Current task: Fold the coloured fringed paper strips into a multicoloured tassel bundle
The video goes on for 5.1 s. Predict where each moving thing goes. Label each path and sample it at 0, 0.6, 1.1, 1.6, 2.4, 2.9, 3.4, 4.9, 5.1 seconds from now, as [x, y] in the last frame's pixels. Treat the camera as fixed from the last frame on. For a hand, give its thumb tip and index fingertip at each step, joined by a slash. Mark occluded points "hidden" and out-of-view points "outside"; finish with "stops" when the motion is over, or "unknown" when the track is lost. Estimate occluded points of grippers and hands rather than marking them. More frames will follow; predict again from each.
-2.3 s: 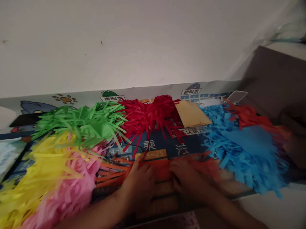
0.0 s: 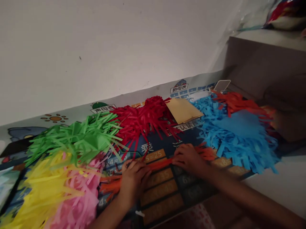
orange fringed paper strip: [161, 164] [161, 163] [161, 166] [161, 163] [168, 216] [153, 198] [145, 192] [146, 217] [146, 226]
left hand: [149, 170]/[152, 171] [153, 169]/[157, 168] [153, 169]/[157, 168] [153, 167]/[156, 166] [156, 206]/[162, 199] [156, 199]/[160, 192] [141, 183]/[145, 183] [162, 223]/[162, 219] outside/[162, 226]
right hand: [172, 162]/[173, 163] [170, 163]/[169, 164] [168, 162]/[168, 164] [170, 160]/[170, 159] [164, 204]/[162, 203] [161, 184]/[163, 182] [191, 129]/[188, 128] [165, 213]/[167, 216] [167, 213]/[169, 220]

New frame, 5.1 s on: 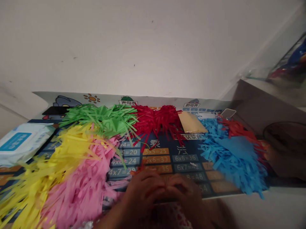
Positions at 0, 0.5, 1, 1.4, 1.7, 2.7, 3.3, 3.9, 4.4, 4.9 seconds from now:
orange fringed paper strip: [152, 186] [150, 182] [150, 178] [149, 174] [152, 179] [161, 199] [157, 209] hidden hidden hidden
left hand: [164, 187]/[165, 188] [167, 195]/[169, 198] [172, 196]/[174, 198] [171, 189]/[172, 191] [174, 190]/[172, 190] [171, 204]/[171, 208] outside [191, 218]/[179, 221] [184, 228]/outside [182, 228]/[182, 224]
right hand: [167, 185]/[169, 190] [172, 192]/[173, 198] [175, 191]/[175, 198] [174, 186]/[174, 193] [173, 188]/[173, 190] [191, 228]/outside outside outside [216, 204]/[210, 210] [245, 185]/[234, 183]

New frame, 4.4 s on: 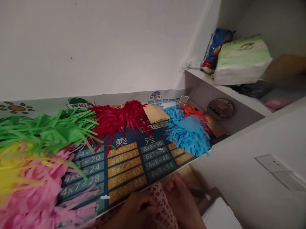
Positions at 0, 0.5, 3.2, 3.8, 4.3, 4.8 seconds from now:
blue fringed paper strip: [190, 125] [190, 125] hidden [121, 158] [139, 166] [133, 167]
left hand: [152, 210]/[155, 218] [144, 211]/[146, 208] [110, 130]/[96, 106] [102, 187]/[112, 165] [128, 176]/[130, 168] [118, 178]/[120, 174]
right hand: [174, 176]/[170, 183] [189, 153]/[184, 154] unknown

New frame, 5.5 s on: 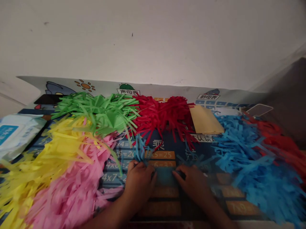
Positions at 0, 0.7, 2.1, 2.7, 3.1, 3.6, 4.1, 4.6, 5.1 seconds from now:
blue fringed paper strip: [165, 176] [166, 175] [165, 169] [163, 168] [163, 168] [164, 167] [165, 163] [160, 164] [166, 170]
left hand: [153, 172]/[153, 173] [156, 187]/[155, 180] [155, 177]/[155, 178] [154, 170]/[156, 174] [151, 166]/[151, 170] [157, 173]/[157, 172] unknown
right hand: [174, 171]/[175, 175] [183, 184]/[173, 175] [177, 177]/[173, 177] [170, 170]/[169, 169] [175, 165]/[177, 166] [171, 171]/[170, 171] [173, 169]/[170, 163] [163, 168]/[162, 167] [176, 166]/[178, 168]

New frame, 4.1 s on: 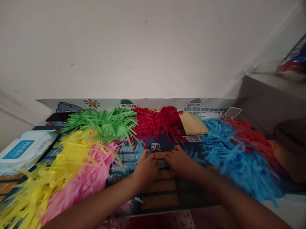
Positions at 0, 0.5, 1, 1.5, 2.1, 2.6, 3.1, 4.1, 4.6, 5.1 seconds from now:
blue fringed paper strip: [163, 163] [159, 164] [164, 168] [165, 166] [167, 206] [160, 182] [154, 180] [143, 196] [148, 193] [150, 195]
right hand: [170, 166]/[168, 162] [162, 166]/[161, 166] [173, 164]/[174, 166] [169, 166]/[169, 169] [164, 188]/[168, 191] [179, 156]/[178, 158] [196, 138]/[193, 138] [160, 185]/[161, 185] [162, 189]/[160, 189] [164, 193]/[166, 196]

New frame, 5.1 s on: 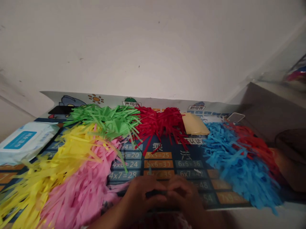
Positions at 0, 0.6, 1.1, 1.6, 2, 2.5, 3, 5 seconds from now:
blue fringed paper strip: [153, 193] [160, 200] [156, 207] [157, 207] [155, 206] [144, 205] [169, 223] hidden
left hand: [169, 197]/[168, 193] [167, 203]/[170, 207] [170, 220]/[165, 222] outside outside outside [178, 214]/[173, 212] unknown
right hand: [167, 191]/[168, 194] [177, 202]/[175, 208] [196, 216]/[195, 221] [192, 227]/[191, 228] outside outside [285, 211]/[275, 213] [163, 122]/[162, 124]

